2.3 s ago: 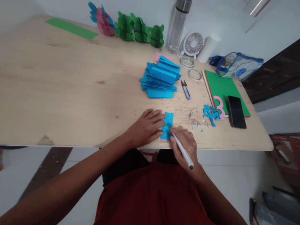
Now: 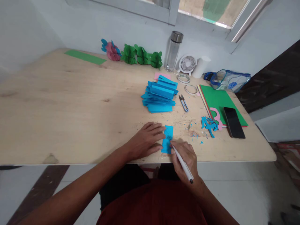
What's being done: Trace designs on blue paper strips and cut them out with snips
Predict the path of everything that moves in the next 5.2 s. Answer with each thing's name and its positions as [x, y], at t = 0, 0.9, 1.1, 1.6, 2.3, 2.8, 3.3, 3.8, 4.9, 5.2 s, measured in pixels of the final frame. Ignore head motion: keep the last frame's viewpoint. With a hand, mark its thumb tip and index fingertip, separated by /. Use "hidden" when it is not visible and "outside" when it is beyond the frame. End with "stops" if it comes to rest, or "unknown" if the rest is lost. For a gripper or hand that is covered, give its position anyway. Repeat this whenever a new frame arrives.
white marker pen: [182, 163] [182, 165] [182, 165] [182, 165] [184, 136] [181, 134] [181, 135] [182, 137] [184, 140] [184, 140]
right hand: [174, 151]/[169, 144] [173, 151]/[169, 144] [173, 151]/[169, 144] [173, 151]/[169, 145] [171, 132]/[170, 131] [169, 131]/[168, 132] [169, 132]/[168, 132] [171, 133]/[170, 134] [172, 137]/[171, 138] [171, 137]/[170, 138]

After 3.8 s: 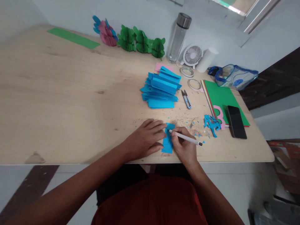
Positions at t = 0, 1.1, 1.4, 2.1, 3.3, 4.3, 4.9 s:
white marker pen: [186, 137] [187, 141] [187, 141] [185, 141] [185, 149] stops
right hand: [173, 133]/[172, 133] [174, 136]/[173, 138] [174, 136]/[172, 138] [173, 137]/[170, 138] [171, 142]/[169, 144] [174, 143]/[172, 144] [174, 143]/[172, 144]

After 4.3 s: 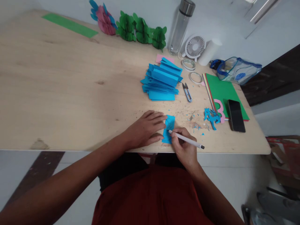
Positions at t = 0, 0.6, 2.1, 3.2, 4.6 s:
white marker pen: [187, 139] [186, 140] [187, 144] [186, 146] [194, 144]
right hand: [173, 134]/[172, 135] [173, 134]/[172, 134] [174, 137]/[172, 138] [173, 139]/[171, 141] [183, 135]/[179, 130]

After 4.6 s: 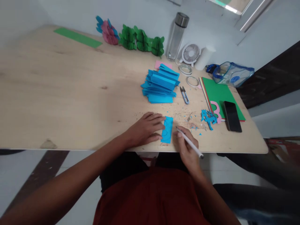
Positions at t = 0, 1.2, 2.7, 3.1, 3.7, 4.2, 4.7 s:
white marker pen: [190, 142] [183, 134] [186, 131] [186, 129] [186, 125] [183, 124] [186, 128]
right hand: [179, 134]/[176, 129] [170, 135]/[170, 137] [173, 133]/[172, 135] [172, 132]/[172, 135] [173, 128]/[173, 131] [171, 126]/[170, 129] [173, 129]/[173, 132]

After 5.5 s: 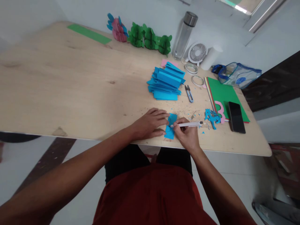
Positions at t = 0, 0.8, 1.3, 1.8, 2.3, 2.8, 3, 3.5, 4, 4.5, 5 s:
white marker pen: [187, 124] [188, 126] [188, 126] [186, 127] [186, 127] [198, 132] [189, 140] [185, 143] [183, 142] stops
wavy blue paper template: hidden hidden hidden hidden hidden [168, 126] [167, 126] [168, 129] [168, 131] [148, 121] [148, 118]
left hand: [164, 133]/[167, 127] [164, 133]/[167, 127] [164, 133]/[167, 127] [165, 133]/[167, 127] [165, 133]/[167, 127] [164, 133]/[167, 127] [164, 133]/[168, 127] [167, 138]/[172, 128] [169, 145]/[169, 143] [144, 134]/[147, 129] [166, 141]/[170, 140]
right hand: [174, 125]/[174, 127] [175, 126]/[174, 129] [175, 126]/[175, 130] [174, 127]/[174, 132] [172, 128]/[173, 132] [184, 126]/[181, 126] [180, 132]/[177, 125] [179, 134]/[174, 125] stops

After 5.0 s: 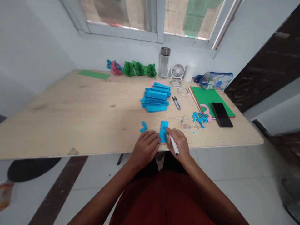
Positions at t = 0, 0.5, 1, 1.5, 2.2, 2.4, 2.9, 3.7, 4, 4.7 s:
folded blue paper strip: [164, 131] [164, 132] [163, 132] [163, 132] [161, 131] [161, 130] [151, 131] [149, 129] [141, 123] [126, 115]
wavy blue paper template: [144, 128] [144, 128] [144, 128] [144, 128] [144, 128] [144, 128] [144, 128] [144, 128] [132, 121] [114, 115]
left hand: [158, 143]/[162, 142] [157, 144]/[162, 143] [157, 145]/[162, 144] [157, 144]/[162, 142] [156, 143]/[161, 141] [159, 144]/[163, 139] [148, 147]/[150, 139] [145, 139]/[148, 137] [140, 131]/[142, 130] [116, 126]/[120, 120]

